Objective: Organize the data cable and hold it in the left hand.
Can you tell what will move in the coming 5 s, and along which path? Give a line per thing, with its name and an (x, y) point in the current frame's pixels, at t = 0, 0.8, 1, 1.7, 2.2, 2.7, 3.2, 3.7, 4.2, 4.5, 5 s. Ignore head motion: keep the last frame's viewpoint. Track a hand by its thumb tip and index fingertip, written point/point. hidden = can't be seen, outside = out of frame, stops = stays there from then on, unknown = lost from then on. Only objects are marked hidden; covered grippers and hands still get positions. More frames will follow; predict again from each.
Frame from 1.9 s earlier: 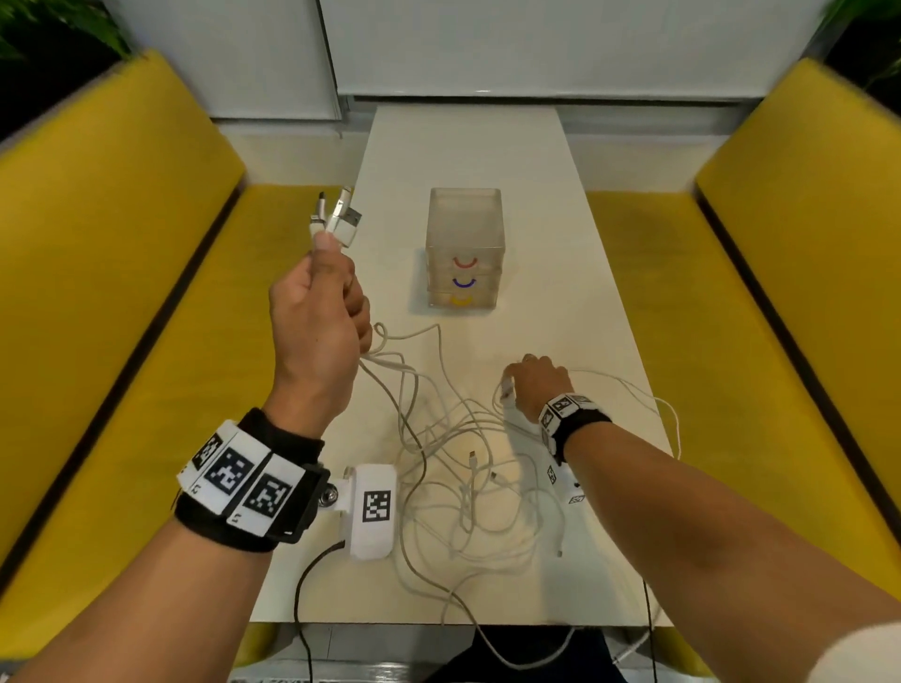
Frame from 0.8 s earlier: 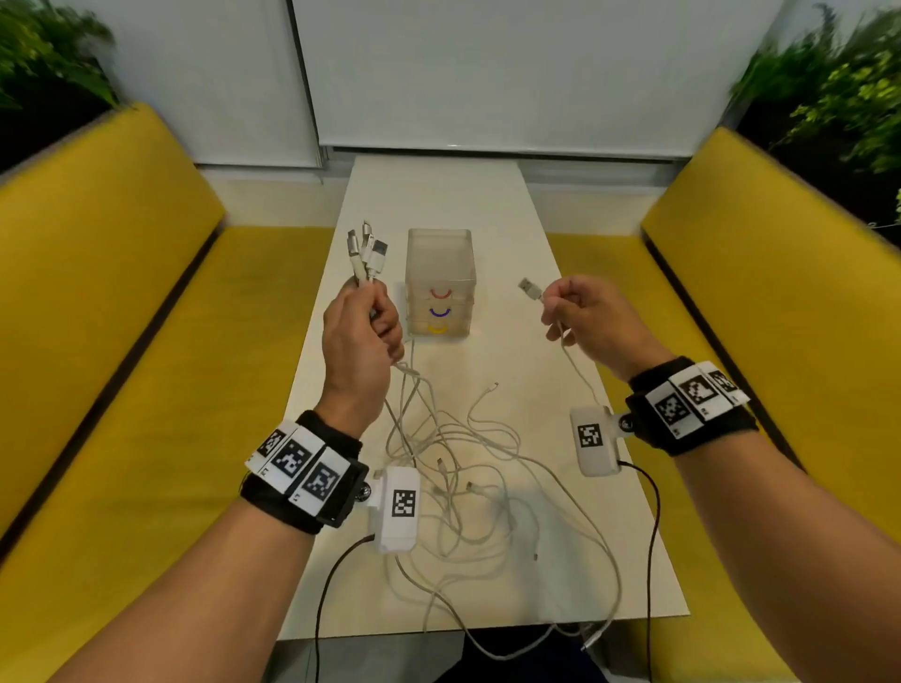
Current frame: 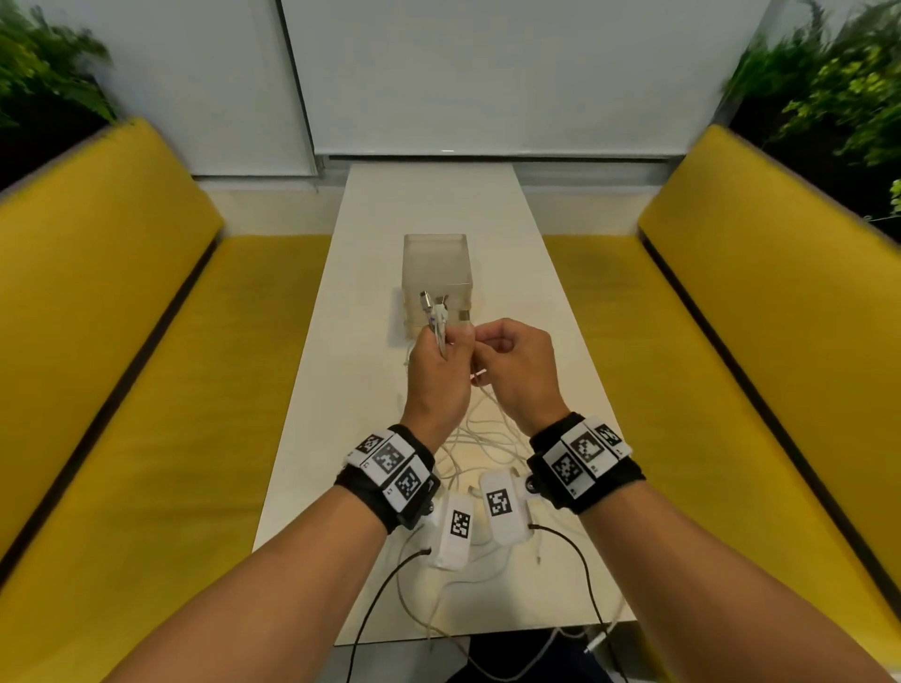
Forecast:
bunch of white data cables: (467, 430) (420, 425) (420, 423) (443, 424) (431, 381) (445, 316) (413, 376) (423, 424) (426, 413) (427, 432) (431, 428)
left hand: (464, 327)/(468, 337) (331, 258)/(357, 292) (283, 217)/(323, 262) (321, 172)/(362, 225) (284, 154)/(330, 207) (211, 131)/(273, 180) (229, 165)/(281, 211) (320, 241)/(348, 280) (373, 315)/(375, 327) (370, 330)/(375, 331) (387, 279)/(396, 313)
right hand: (467, 340)/(468, 343) (444, 422)/(438, 439) (448, 454)/(444, 479) (472, 387)/(470, 327) (419, 433)/(432, 447) (522, 364)/(513, 371) (446, 471)/(452, 459) (495, 389)/(494, 393) (467, 403)/(481, 410) (470, 394)/(477, 405) (458, 300)/(455, 309)

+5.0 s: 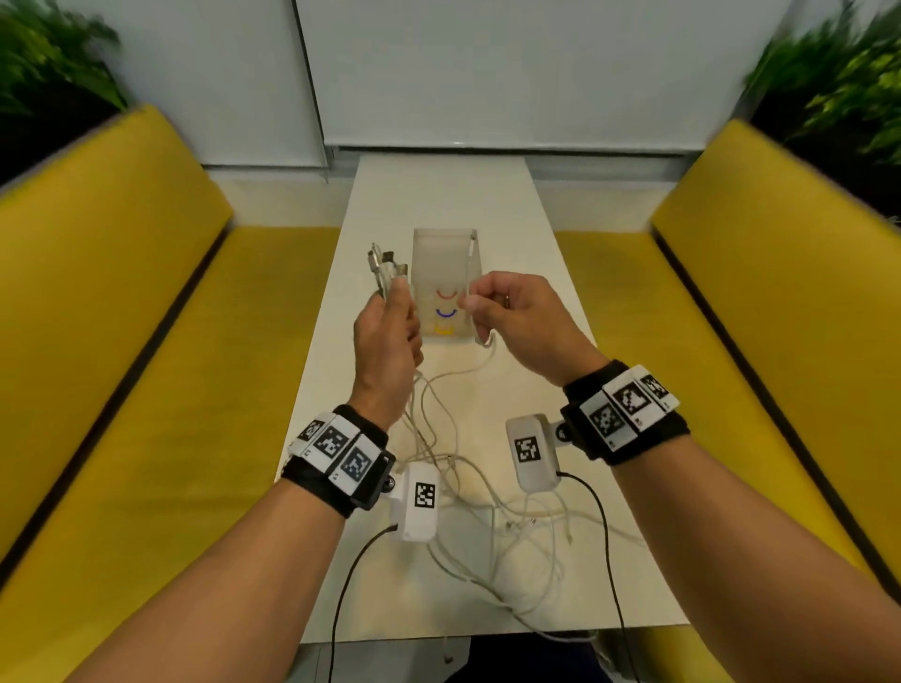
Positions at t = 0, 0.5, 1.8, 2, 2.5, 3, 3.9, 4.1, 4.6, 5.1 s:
bunch of white data cables: (439, 430) (432, 427) (408, 392) (419, 410) (444, 409) (457, 438) (471, 323) (487, 279) (508, 222) (462, 380)
left hand: (398, 277)/(406, 312) (428, 280)/(440, 309) (270, 181)/(310, 225) (314, 209)/(344, 250) (396, 241)/(419, 287) (434, 326)/(441, 350) (361, 176)/(393, 203) (370, 182)/(399, 212) (348, 174)/(380, 204) (367, 275)/(384, 310)
right hand: (469, 299)/(467, 308) (433, 316)/(439, 331) (558, 317)/(551, 332) (524, 370)/(521, 383) (504, 313)/(489, 296) (437, 365)/(437, 371) (493, 373)/(511, 399) (520, 318)/(523, 347) (571, 168)/(575, 221) (498, 442)/(502, 421)

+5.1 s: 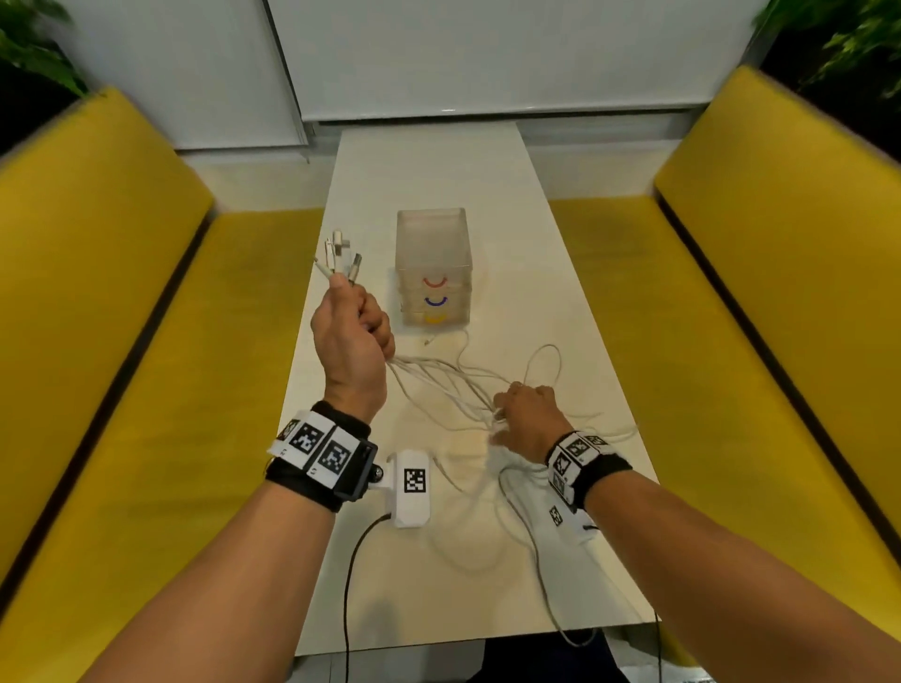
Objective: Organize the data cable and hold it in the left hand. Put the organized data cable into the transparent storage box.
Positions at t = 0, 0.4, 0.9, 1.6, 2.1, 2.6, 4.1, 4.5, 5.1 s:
bunch of white data cables: (450, 380) (452, 360) (432, 392) (405, 376) (405, 362) (431, 363) (408, 344) (404, 353) (403, 397)
left hand: (335, 277)/(356, 316) (333, 281)/(354, 319) (377, 310)/(389, 332) (311, 319)/(322, 333) (343, 284)/(363, 319) (419, 312)/(440, 351) (384, 344)/(411, 382) (407, 323)/(434, 342) (366, 329)/(385, 353)
right hand: (494, 438)/(499, 415) (507, 335)/(492, 235) (404, 409)/(439, 414) (452, 375)/(474, 404) (442, 338)/(469, 369) (423, 311)/(438, 352) (428, 330)/(420, 366) (412, 387)/(410, 380) (423, 413)/(465, 440)

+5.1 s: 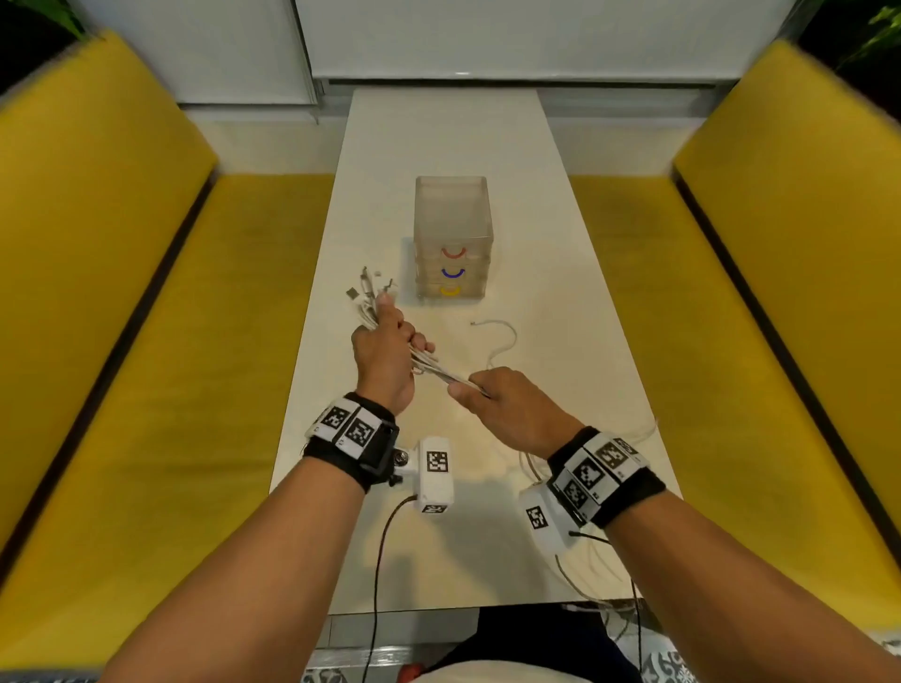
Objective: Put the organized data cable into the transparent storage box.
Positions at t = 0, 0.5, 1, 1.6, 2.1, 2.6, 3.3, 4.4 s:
bunch of white data cables: (425, 366) (420, 384) (451, 344) (444, 343) (431, 319) (447, 272) (430, 294) (421, 349)
left hand: (389, 296)/(407, 321) (365, 269)/(385, 331) (429, 269)/(457, 340) (472, 322)/(479, 333) (438, 301)/(437, 331) (460, 256)/(460, 295) (458, 267)/(464, 286) (401, 260)/(412, 281)
right hand: (446, 384)/(486, 412) (475, 393)/(493, 425) (461, 311)/(475, 347) (458, 300)/(487, 348) (470, 330)/(494, 357) (522, 262)/(521, 303) (457, 340)/(441, 332) (476, 381)/(494, 410)

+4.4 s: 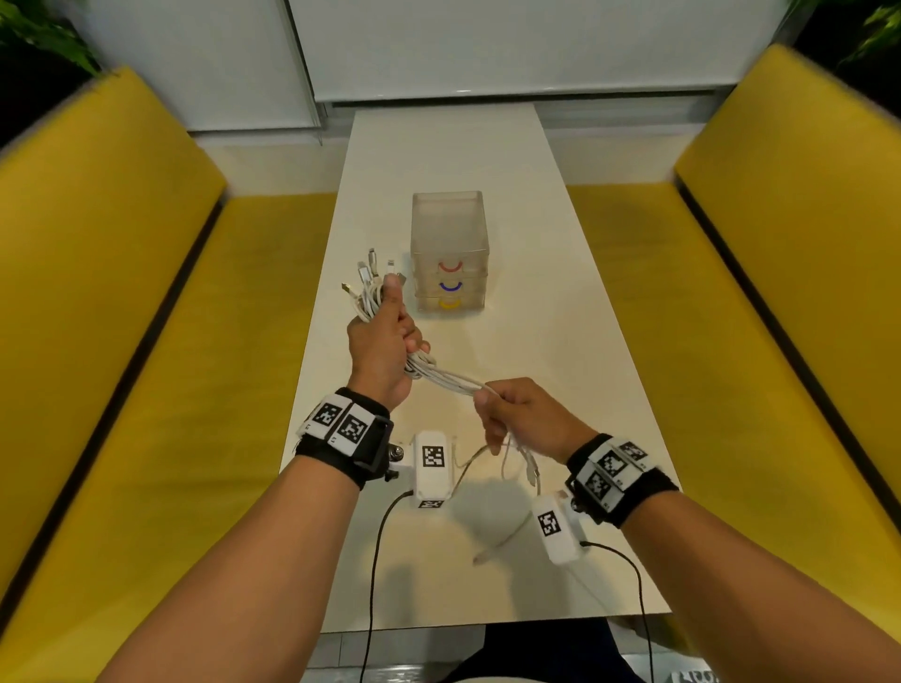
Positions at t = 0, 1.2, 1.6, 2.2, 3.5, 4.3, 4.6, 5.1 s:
bunch of white data cables: (415, 363) (394, 367) (441, 336) (447, 352) (417, 328) (435, 321) (450, 335) (424, 337)
left hand: (394, 277)/(404, 297) (375, 265)/(383, 318) (462, 304)/(449, 341) (473, 303)/(476, 331) (435, 295)/(430, 321) (452, 294)/(445, 334) (490, 333)/(480, 341) (439, 311)/(441, 325)
right hand: (471, 394)/(490, 423) (490, 359)/(502, 384) (488, 308)/(485, 345) (463, 339)/(439, 331) (480, 382)/(472, 407) (464, 362)/(457, 390) (459, 394)/(457, 391) (466, 395)/(476, 427)

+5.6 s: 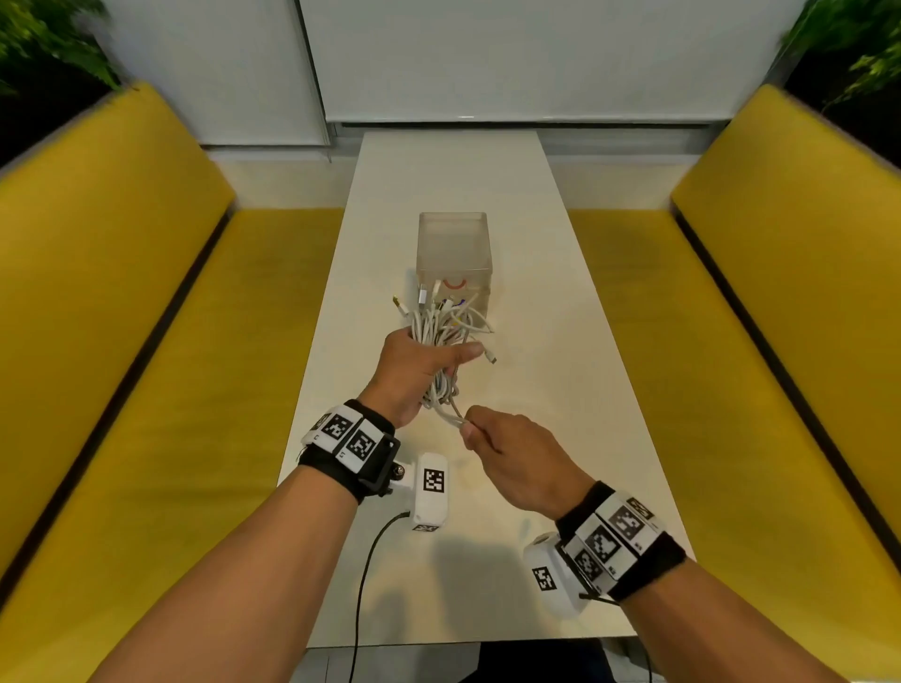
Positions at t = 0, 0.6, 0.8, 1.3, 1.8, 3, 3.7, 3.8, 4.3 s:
bunch of white data cables: (441, 345) (428, 357) (450, 360) (465, 377) (459, 368) (464, 352) (466, 350) (450, 353) (412, 325)
left hand: (479, 350)/(463, 339) (448, 349)/(445, 352) (460, 366)/(457, 367) (478, 368)/(479, 383) (484, 373)/(478, 372) (485, 339)/(484, 355) (489, 347)/(486, 348) (475, 348)/(471, 350) (446, 319)/(435, 334)
right hand: (464, 424)/(478, 448) (509, 426)/(509, 454) (515, 390)/(513, 395) (477, 345)/(477, 353) (482, 336)/(475, 337) (499, 374)/(495, 367) (487, 396)/(471, 396) (472, 408)/(453, 408) (477, 315)/(471, 317)

